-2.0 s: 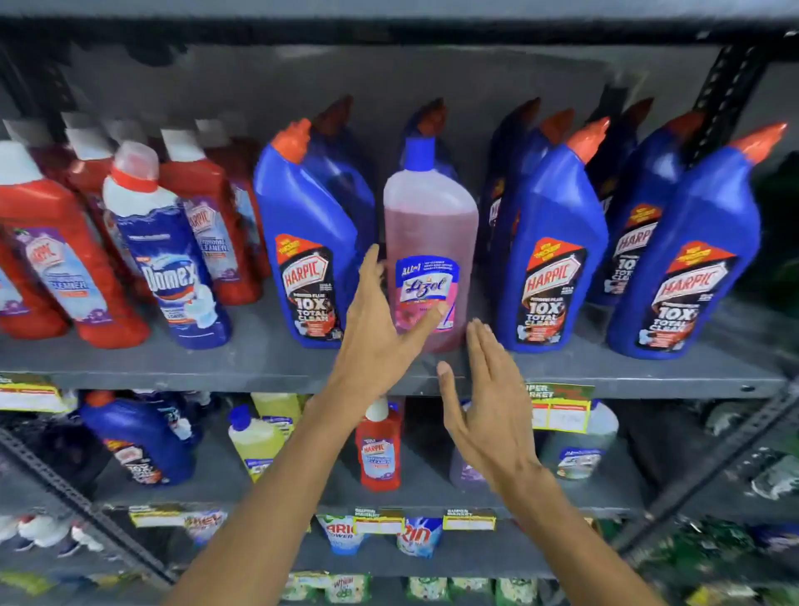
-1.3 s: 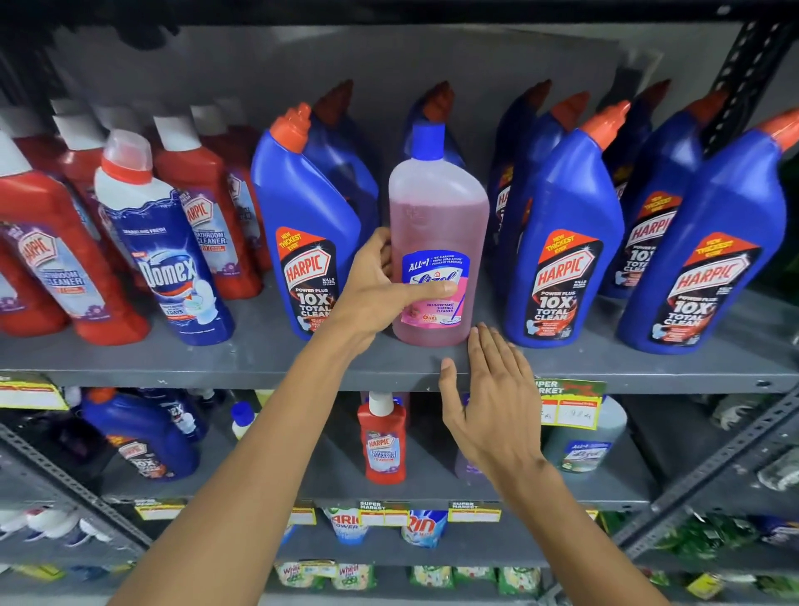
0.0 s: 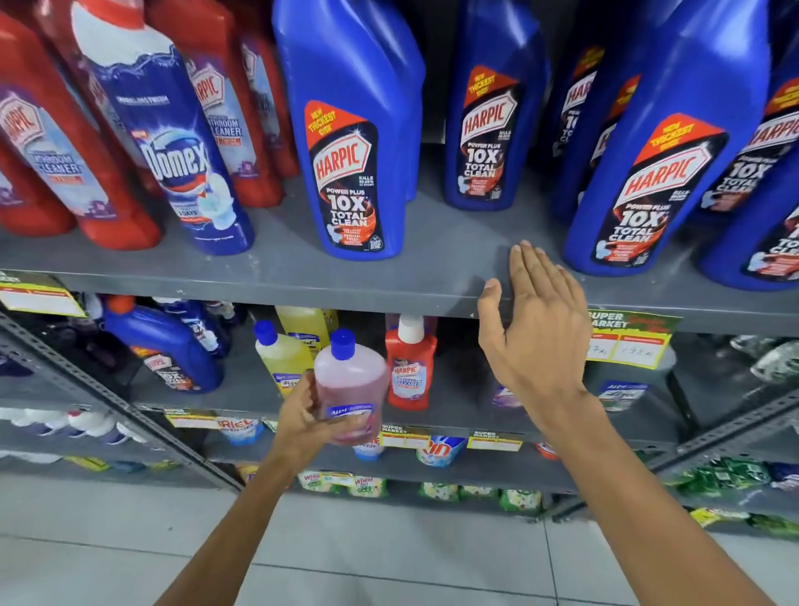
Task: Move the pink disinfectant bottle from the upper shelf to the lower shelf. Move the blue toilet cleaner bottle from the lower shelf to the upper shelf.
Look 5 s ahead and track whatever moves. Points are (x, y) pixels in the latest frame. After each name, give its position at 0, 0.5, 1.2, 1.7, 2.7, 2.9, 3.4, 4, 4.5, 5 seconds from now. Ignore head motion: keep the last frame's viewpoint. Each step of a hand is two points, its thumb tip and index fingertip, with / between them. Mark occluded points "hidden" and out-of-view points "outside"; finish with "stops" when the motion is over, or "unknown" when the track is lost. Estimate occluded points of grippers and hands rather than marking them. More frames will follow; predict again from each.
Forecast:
pink Lizol disinfectant bottle: (351, 390) (352, 368) stops
blue Harpic toilet cleaner bottle: (162, 345) (162, 345) (162, 345) (162, 345) (162, 345) (162, 345) (162, 345) (162, 345) (168, 347) (159, 385)
left hand: (367, 429)/(339, 378) (376, 391)/(335, 356) (374, 379)/(334, 352) (373, 383)/(335, 355) (350, 407)/(325, 391) (320, 415)/(307, 411) (155, 418)/(141, 416) (168, 378)/(155, 346) (170, 372)/(166, 341) (168, 416)/(162, 385)
right hand: (499, 280)/(528, 251) (501, 281)/(528, 249) (501, 280)/(526, 249) (501, 281)/(527, 249) (499, 282)/(522, 254) (481, 278)/(506, 250) (178, 414)/(191, 364) (222, 402)/(241, 379) (224, 396)/(243, 374) (225, 403)/(234, 368)

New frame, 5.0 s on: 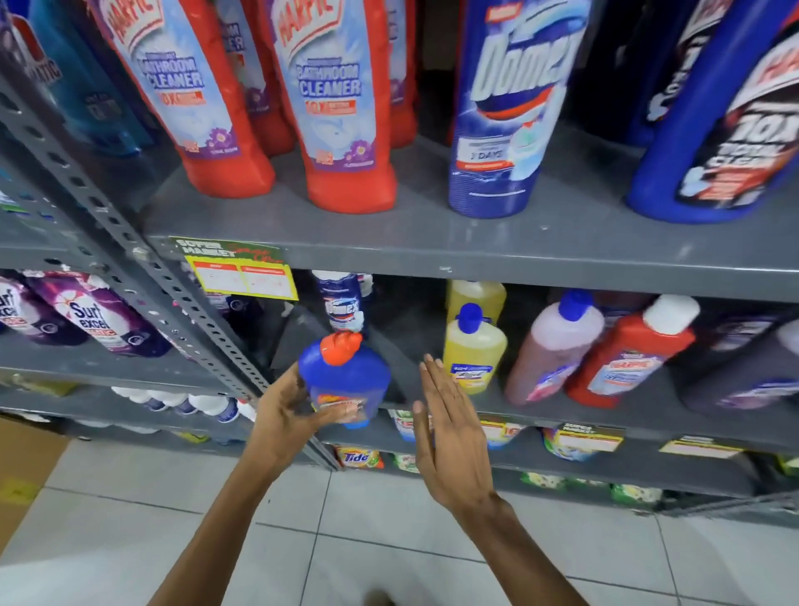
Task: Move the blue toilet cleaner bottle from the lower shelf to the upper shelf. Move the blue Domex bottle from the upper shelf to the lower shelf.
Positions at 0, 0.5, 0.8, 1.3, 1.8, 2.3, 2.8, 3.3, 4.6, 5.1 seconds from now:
blue Harpic toilet cleaner bottle: (345, 379) (666, 346) outside outside outside outside outside outside stops
blue and white Domex bottle: (514, 81) (514, 81) (514, 81) (514, 81) (514, 81) (514, 81) (514, 81) (514, 81) (393, 91) (331, 382)
left hand: (354, 414)/(333, 376) (716, 425)/(620, 315) outside outside outside outside outside outside (449, 227)/(401, 104) (355, 413)/(333, 364)
right hand: (421, 401)/(425, 359) outside outside outside outside outside outside outside (549, 236)/(558, 197) (537, 230)/(543, 193)

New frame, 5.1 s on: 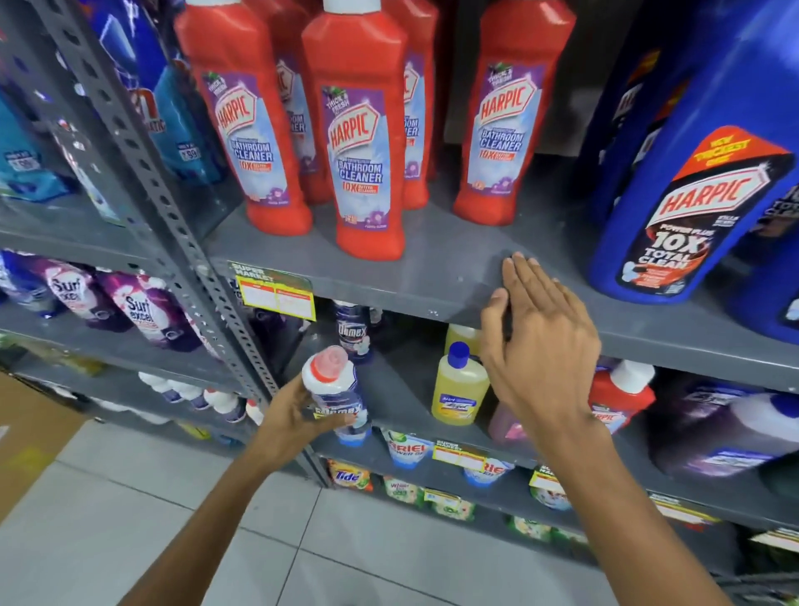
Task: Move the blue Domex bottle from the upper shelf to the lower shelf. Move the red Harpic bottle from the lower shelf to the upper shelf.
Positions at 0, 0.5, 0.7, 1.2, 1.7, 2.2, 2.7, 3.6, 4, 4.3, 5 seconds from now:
blue and white Domex bottle: (335, 394) (340, 358) (339, 353) stops
red Harpic bathroom cleaner bottle: (617, 400) (617, 400) (617, 400) (617, 400) (617, 400) (617, 400) (617, 400) (603, 413) (630, 431) (667, 466) (557, 179)
left hand: (351, 423)/(338, 379) (344, 391)/(336, 360) (344, 385)/(337, 353) (346, 384)/(342, 351) (346, 387)/(342, 352) (412, 445)/(394, 452) (616, 464)/(596, 428) (616, 432)/(583, 394) (649, 455)/(626, 406) (695, 497)/(670, 432) (628, 189)/(585, 122)
right hand: (511, 293)/(521, 263) (512, 292)/(521, 262) (513, 293)/(520, 261) (512, 292)/(520, 261) (510, 293)/(518, 263) (608, 336)/(620, 288) outside outside outside outside outside

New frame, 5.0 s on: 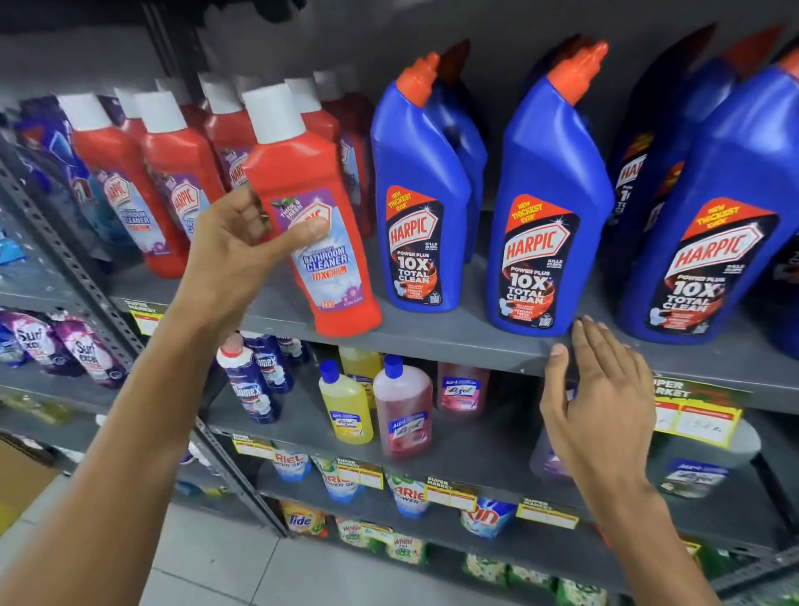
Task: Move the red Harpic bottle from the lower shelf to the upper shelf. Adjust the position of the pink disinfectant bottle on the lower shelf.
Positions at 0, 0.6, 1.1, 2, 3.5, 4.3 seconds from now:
pink Lizol disinfectant bottle: (402, 410) (402, 410) (402, 410) (401, 402) (445, 410) (456, 409)
red Harpic bathroom cleaner bottle: (312, 225) (297, 207) (296, 207) (294, 222) stops
left hand: (315, 228)/(301, 189) (300, 212)/(299, 175) (299, 214)/(295, 178) (425, 429)/(383, 390) (442, 432)/(439, 385) (458, 432)/(449, 388)

